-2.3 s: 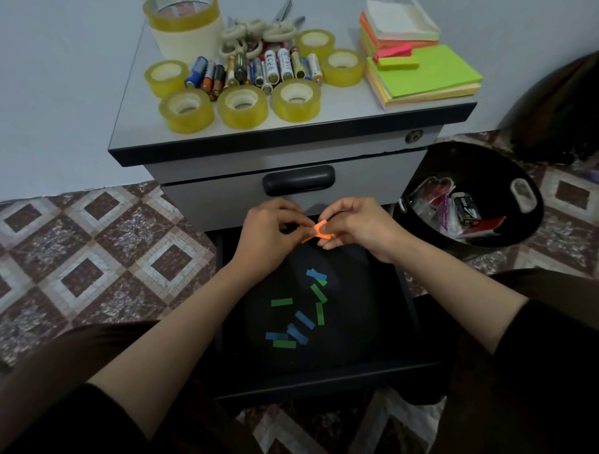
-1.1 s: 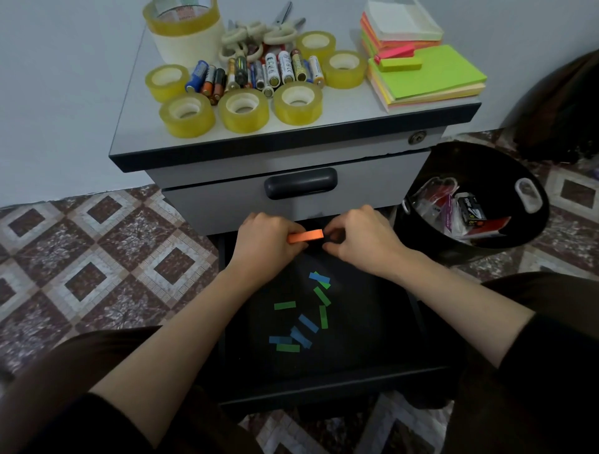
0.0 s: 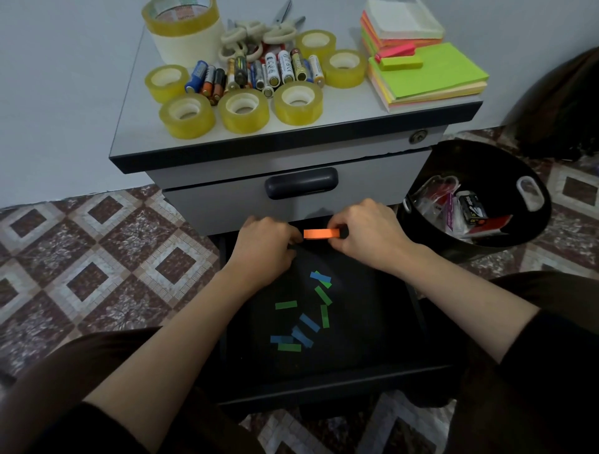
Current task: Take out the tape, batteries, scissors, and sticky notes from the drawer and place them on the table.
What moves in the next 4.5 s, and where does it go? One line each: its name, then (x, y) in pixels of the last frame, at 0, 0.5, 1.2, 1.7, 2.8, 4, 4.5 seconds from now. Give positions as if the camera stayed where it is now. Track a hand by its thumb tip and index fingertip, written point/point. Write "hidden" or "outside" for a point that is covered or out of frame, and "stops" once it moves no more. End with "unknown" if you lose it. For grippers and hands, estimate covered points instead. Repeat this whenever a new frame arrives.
orange sticky note strips: (321, 234) (321, 237) (351, 223) (416, 145) (407, 65) stops
left hand: (299, 241)/(305, 225) (304, 245)/(301, 222) (346, 224)/(351, 211) (396, 159)/(390, 129) (363, 177)/(362, 119) (283, 301)/(280, 276) (280, 321)/(282, 307)
right hand: (327, 230)/(325, 229) (324, 231)/(321, 228) (360, 223)/(352, 212) (421, 142)/(410, 139) (425, 59)/(413, 63) (339, 281)/(337, 281) (327, 276)/(322, 273)

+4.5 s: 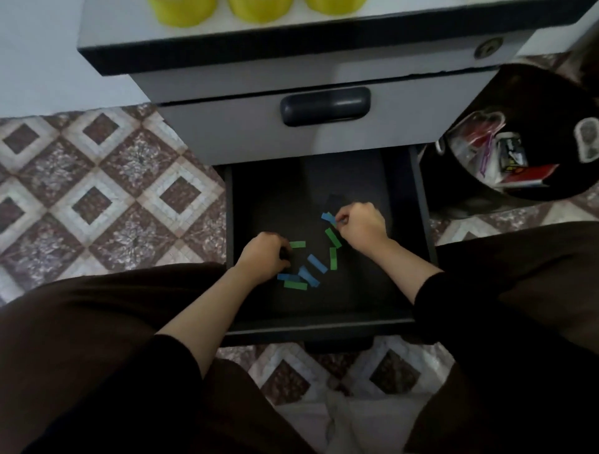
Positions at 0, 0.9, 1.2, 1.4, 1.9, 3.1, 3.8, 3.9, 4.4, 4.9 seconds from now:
blue sticky note strips: (309, 274) (309, 273) (313, 267) (314, 265) (308, 261) (339, 214) (358, 208) (358, 206) (349, 209) (342, 209)
left hand: (288, 261)/(290, 247) (276, 268)/(281, 264) (300, 268)/(305, 264) (307, 271)/(316, 256) (300, 272)/(301, 265) (316, 216)/(319, 203) (342, 199)/(346, 195) (346, 199)/(348, 193) (338, 211)/(341, 191) (343, 204)/(343, 180)
right hand: (340, 219)/(334, 216) (338, 226)/(335, 219) (331, 237)/(327, 235) (332, 243)/(328, 243) (317, 262)/(320, 251) (366, 215)/(363, 210) (354, 190)/(356, 193) (358, 194)/(363, 186) (354, 199)/(348, 191) (342, 205)/(337, 186)

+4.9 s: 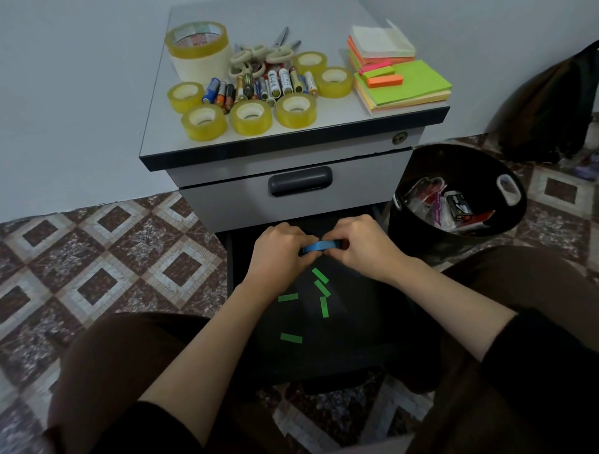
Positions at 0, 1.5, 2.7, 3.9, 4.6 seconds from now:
blue sticky note strips: (320, 246) (325, 240) (318, 242) (392, 157) (394, 87)
left hand: (321, 245)/(320, 228) (316, 242)/(315, 230) (315, 240)/(314, 228) (378, 149)/(369, 126) (377, 163)/(355, 98)
right hand: (321, 246)/(316, 233) (327, 237)/(324, 224) (319, 240)/(314, 225) (405, 157)/(392, 146) (414, 80)/(399, 81)

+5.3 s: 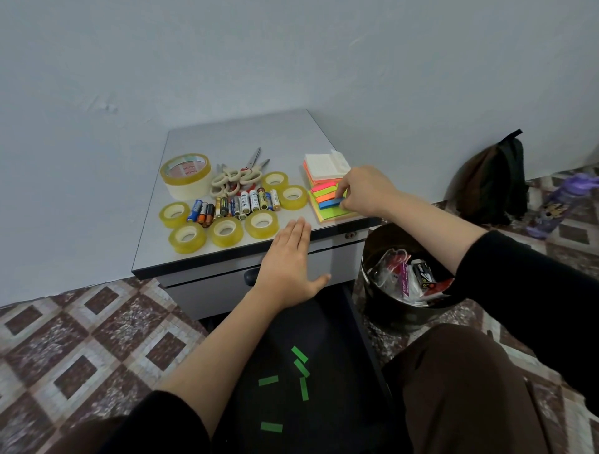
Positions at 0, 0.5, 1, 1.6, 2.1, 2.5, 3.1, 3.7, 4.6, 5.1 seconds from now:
green sticky note strips: (301, 369) (301, 369) (301, 369) (301, 369) (301, 369) (302, 380) (301, 373) (300, 366) (297, 360) (297, 355)
left hand: (331, 266)/(308, 213) (331, 266)/(307, 212) (327, 267)/(308, 214) (251, 379)/(249, 364) (262, 417)/(259, 412) (271, 419)/(270, 398) (272, 416)/(273, 411) (271, 395)/(265, 390) (264, 380)/(268, 375) (268, 378)/(265, 361)
right hand: (342, 197)/(334, 194) (343, 196)/(335, 192) (350, 210)/(345, 215) (320, 339)/(316, 350) (312, 372)/(311, 374) (299, 380)/(317, 376) (304, 378)/(311, 372) (308, 364)/(309, 363) (302, 374)/(303, 369) (302, 358)/(302, 344)

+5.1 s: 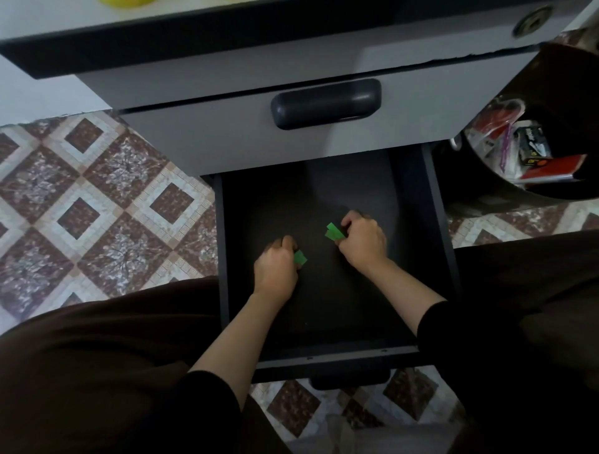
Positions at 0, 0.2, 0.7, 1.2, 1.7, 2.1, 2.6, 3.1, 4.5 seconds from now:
green sticky note strips: (334, 234) (330, 240) (327, 244) (346, 272) (329, 321) (347, 266) (357, 206) (355, 199) (331, 193)
left hand: (295, 257)/(293, 236) (294, 257)/(294, 242) (293, 263)/(289, 249) (300, 271)/(302, 264) (304, 320)/(313, 327) (323, 272)/(325, 275) (336, 206)/(344, 187) (345, 202)/(343, 194) (337, 205)/(330, 182)
right hand: (340, 238)/(341, 222) (340, 242)/(339, 232) (337, 248)/(336, 238) (355, 266)/(359, 262) (345, 323)/(339, 326) (362, 271)/(356, 263) (386, 218)/(374, 221) (356, 190)/(336, 195) (342, 206)/(347, 172)

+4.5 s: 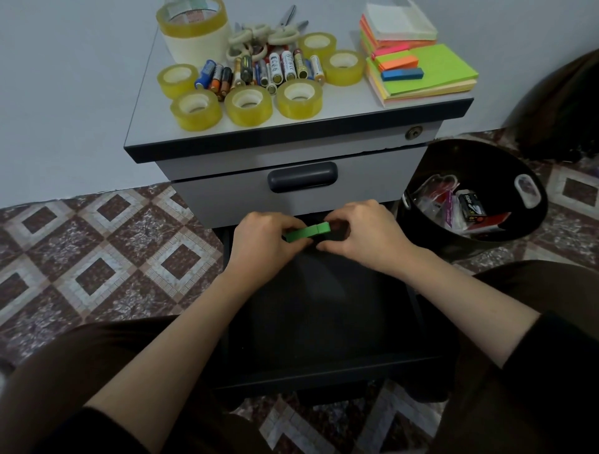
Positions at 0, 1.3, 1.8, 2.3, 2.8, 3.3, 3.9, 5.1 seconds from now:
green sticky note strips: (308, 231) (324, 239) (323, 238) (328, 236) (327, 239) (346, 239) (375, 178) (405, 83)
left hand: (310, 237)/(306, 223) (311, 254)/(313, 238) (316, 244)/(321, 229) (316, 242)/(314, 229) (326, 232)/(328, 219) (355, 236)/(349, 216) (385, 177)/(371, 165) (388, 155)/(362, 84)
right hand: (313, 236)/(318, 216) (322, 236)/(318, 227) (321, 234)/(318, 225) (327, 227)/(323, 223) (326, 231)/(325, 230) (348, 233)/(341, 222) (392, 181)/(381, 173) (435, 69)/(416, 68)

